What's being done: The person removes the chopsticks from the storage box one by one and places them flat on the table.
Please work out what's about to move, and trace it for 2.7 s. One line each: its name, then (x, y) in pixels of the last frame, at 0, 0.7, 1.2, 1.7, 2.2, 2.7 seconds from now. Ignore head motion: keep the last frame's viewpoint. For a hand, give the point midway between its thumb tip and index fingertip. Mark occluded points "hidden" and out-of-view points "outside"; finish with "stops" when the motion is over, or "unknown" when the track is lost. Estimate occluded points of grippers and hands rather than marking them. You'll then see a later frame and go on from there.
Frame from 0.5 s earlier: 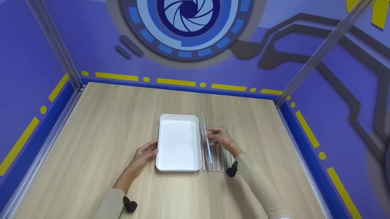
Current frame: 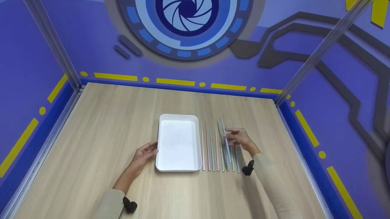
silver metal chopstick: (226, 139) (244, 145) (243, 149) stops
right hand: (227, 135) (244, 140) stops

